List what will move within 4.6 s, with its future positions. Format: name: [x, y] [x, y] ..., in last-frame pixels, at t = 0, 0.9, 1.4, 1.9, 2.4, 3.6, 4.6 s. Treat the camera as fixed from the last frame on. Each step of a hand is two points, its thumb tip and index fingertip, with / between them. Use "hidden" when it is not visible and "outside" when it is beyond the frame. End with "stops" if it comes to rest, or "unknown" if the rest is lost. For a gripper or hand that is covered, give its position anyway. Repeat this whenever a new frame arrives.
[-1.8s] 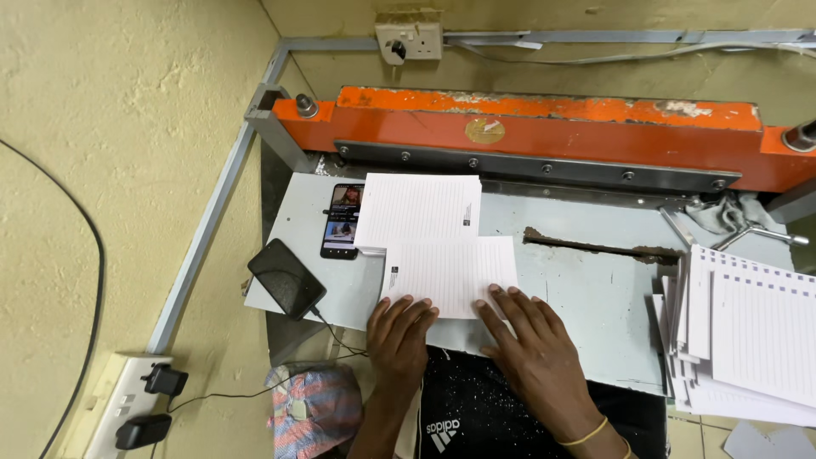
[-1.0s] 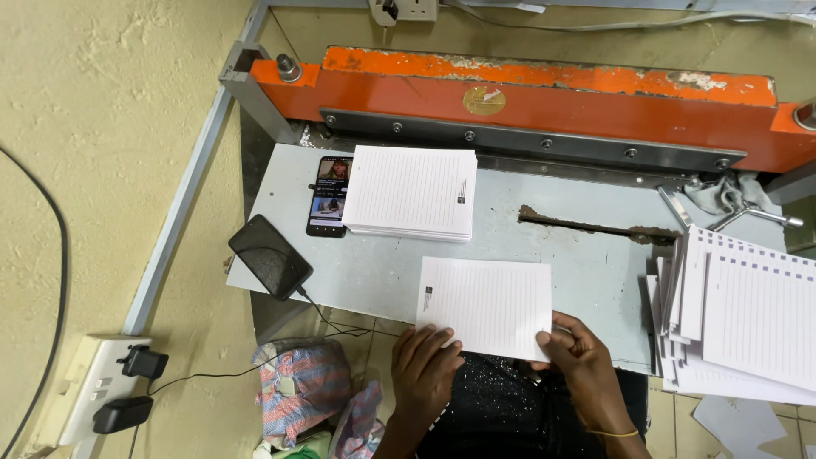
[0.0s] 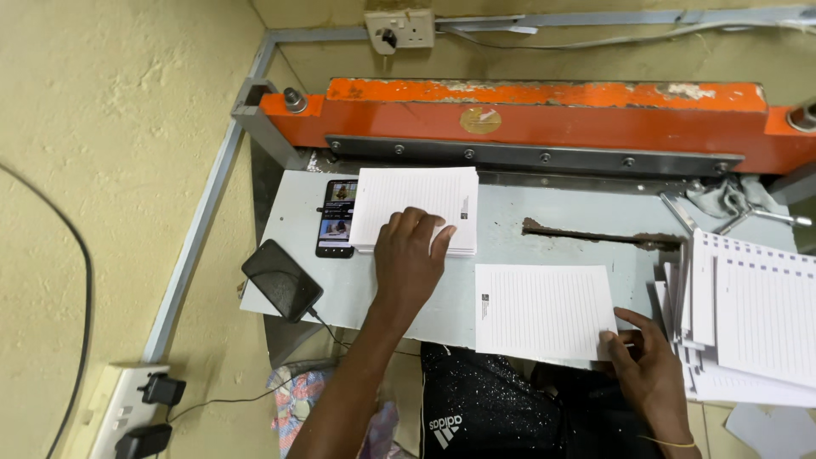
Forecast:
thick stack of lined paper: [414, 208] [428, 205] [419, 205] [433, 205] [441, 201] stops
left hand: [451, 228]/[440, 224] [428, 206]/[423, 228] [465, 223]/[440, 205] [453, 210]/[435, 194] stops
right hand: [605, 333]/[616, 312] [594, 343]/[592, 323] [557, 342]/[550, 322] [516, 285]/[509, 263] [461, 264]/[464, 220] [436, 274]/[451, 222] [445, 269]/[451, 220]

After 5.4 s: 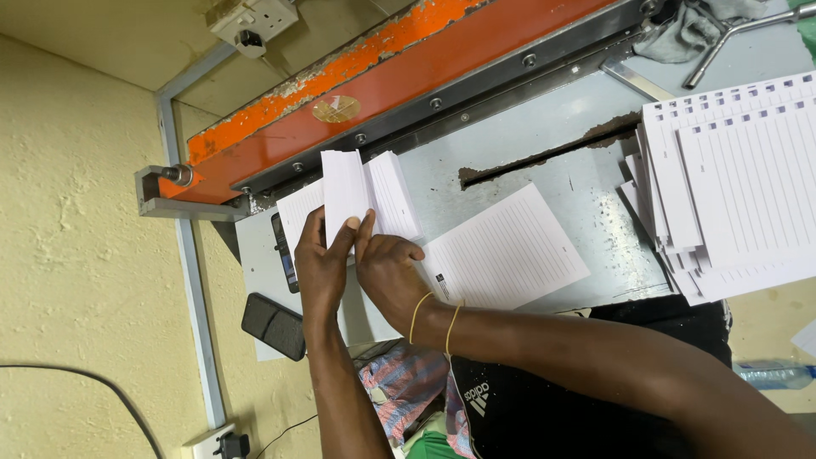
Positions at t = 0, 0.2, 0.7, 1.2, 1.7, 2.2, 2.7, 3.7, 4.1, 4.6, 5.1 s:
thick stack of lined paper: [343, 208] [342, 208] [342, 207] [341, 209] [342, 210] [333, 213] [330, 209] [328, 227] [415, 334] [518, 266] [543, 341]
left hand: [354, 216]/[342, 204] [353, 214]/[342, 202] [351, 213]/[341, 202] [351, 218]/[341, 204] [352, 223]/[344, 209] [381, 234]/[358, 218] [355, 231]/[334, 223] [354, 295]/[347, 290] [393, 360]/[386, 325] [469, 325]/[443, 277] [499, 368]/[473, 332]
right hand: [384, 261]/[377, 225] [399, 264]/[374, 219] [387, 273]/[368, 229] [367, 281]/[382, 252] [390, 269]/[378, 227] [411, 247]/[392, 215] [371, 240]/[371, 224] [357, 216]/[374, 200] [494, 336]/[476, 299] [525, 279]/[558, 309] [591, 393]/[552, 268]

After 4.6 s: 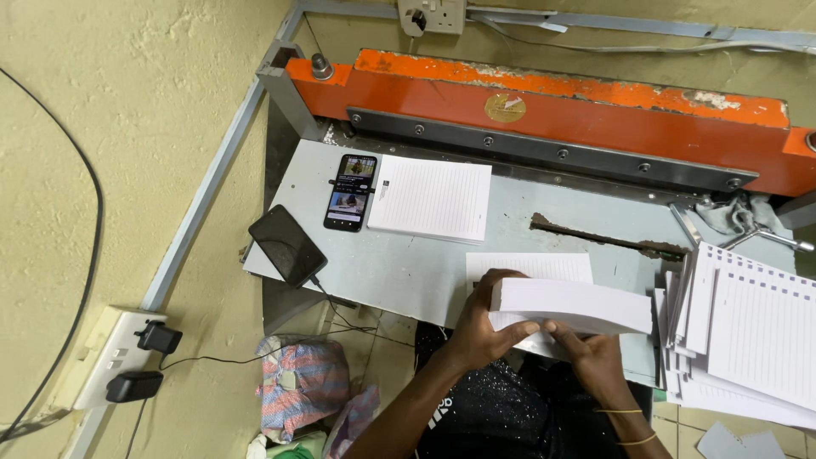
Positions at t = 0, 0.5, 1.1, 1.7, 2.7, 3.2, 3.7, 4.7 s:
thick stack of lined paper: [570, 307] [594, 365] [517, 319] [509, 277] [491, 305] [497, 299] [508, 314] [432, 191]
left hand: [534, 325]/[522, 279] [540, 372]/[536, 331] [453, 294]/[460, 265] [480, 256]/[454, 228] [420, 290]/[426, 303] [423, 283]/[392, 290] [446, 308]/[452, 283] [388, 191]/[383, 185]
right hand: [548, 326]/[561, 365] [611, 424]/[619, 314] [555, 321]/[558, 306] [543, 277]/[547, 261] [560, 311]/[561, 321] [573, 306]/[579, 315] [569, 310]/[575, 316] [496, 198]/[509, 192]

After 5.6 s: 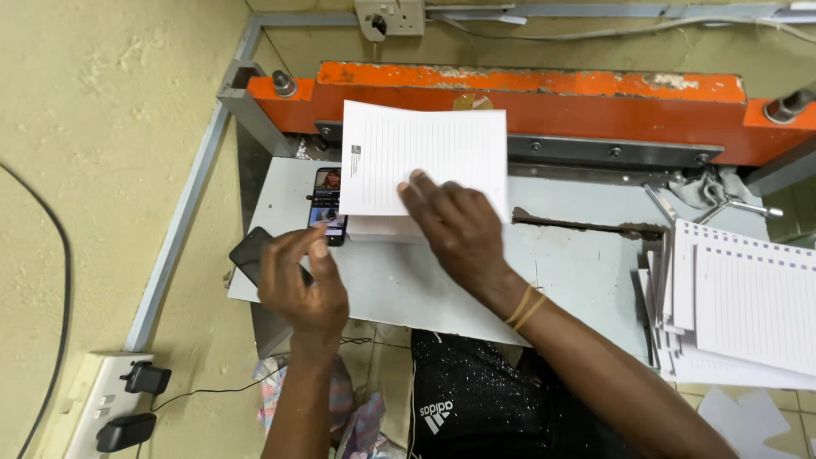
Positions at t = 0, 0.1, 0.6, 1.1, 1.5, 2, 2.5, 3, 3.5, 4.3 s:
thin batch of lined paper: [423, 162] [416, 187] [416, 194] [414, 237] [510, 291] [540, 286] [540, 300] [568, 251] [588, 200] [588, 196]
left hand: [314, 250]/[320, 229] [338, 229]/[347, 216] [356, 245]/[364, 233] [335, 242]/[379, 245] [450, 288]/[459, 269] [480, 274]/[485, 266] [497, 291]/[492, 285] [522, 244]/[508, 230] [526, 216]/[514, 201] [534, 205]/[523, 189]
right hand: [410, 201]/[406, 189] [398, 225]/[400, 212] [405, 232]/[408, 228] [424, 268]/[413, 259] [547, 287]/[609, 312] [567, 308]/[576, 273] [567, 311]/[567, 308] [593, 305]/[571, 316] [603, 230]/[598, 230] [606, 220]/[601, 222]

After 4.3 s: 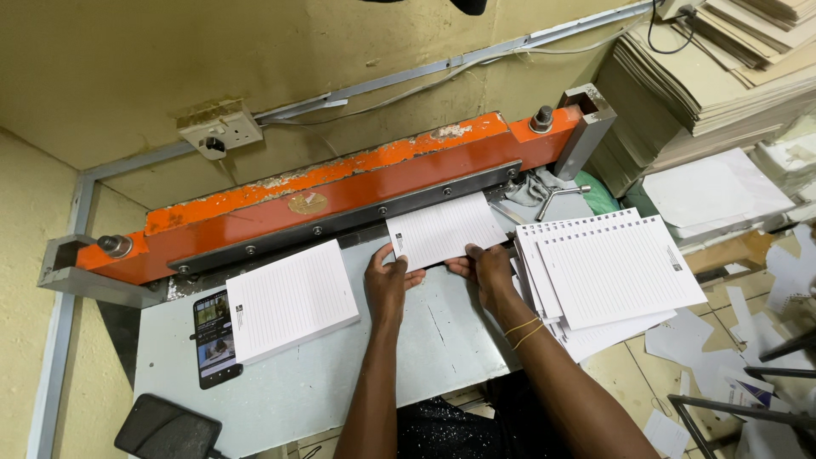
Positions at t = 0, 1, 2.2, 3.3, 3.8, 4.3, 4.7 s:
thin batch of lined paper: [445, 232] [659, 201] [610, 268] stops
thin batch of lined paper: hidden hidden [391, 346] [445, 248] [445, 231] stops
left hand: [402, 260]/[392, 246] [317, 330]/[313, 323] [341, 364]/[343, 348] [397, 273]/[393, 268] [399, 257]/[392, 248] [406, 307]/[403, 292] [312, 344]/[309, 332]
right hand: [469, 245]/[469, 247] [665, 297]/[646, 271] [440, 340]/[431, 326] [477, 263]/[471, 271] [474, 246]/[473, 247] stops

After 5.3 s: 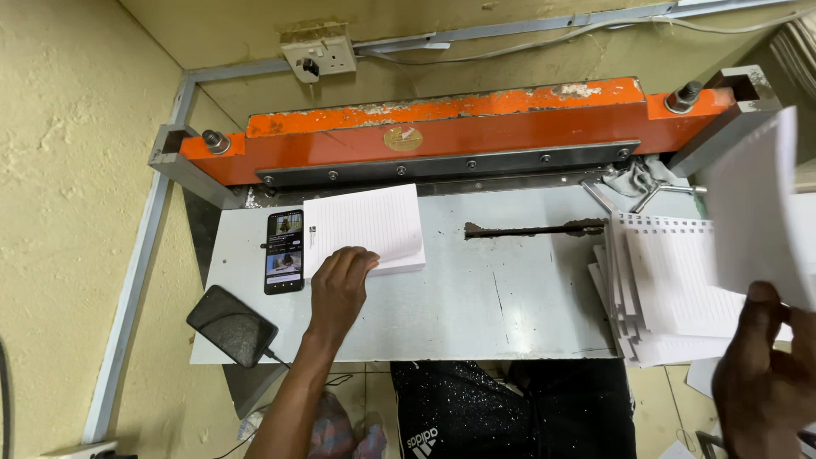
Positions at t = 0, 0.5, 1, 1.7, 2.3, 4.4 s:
thin batch of lined paper: [759, 210] [682, 267] stops
thin batch of lined paper: hidden [399, 290] [490, 300] [507, 297] [525, 211] [738, 239]
left hand: [375, 259]/[374, 258] [386, 321]/[395, 322] [423, 300]/[432, 279] [461, 288]/[452, 282] [469, 232]/[458, 223] [367, 261]/[372, 256]
right hand: [751, 285]/[739, 281] [486, 296]/[457, 307] [535, 306]/[535, 309] [540, 312]/[534, 312] [543, 239]/[536, 245] [710, 324]/[681, 281]

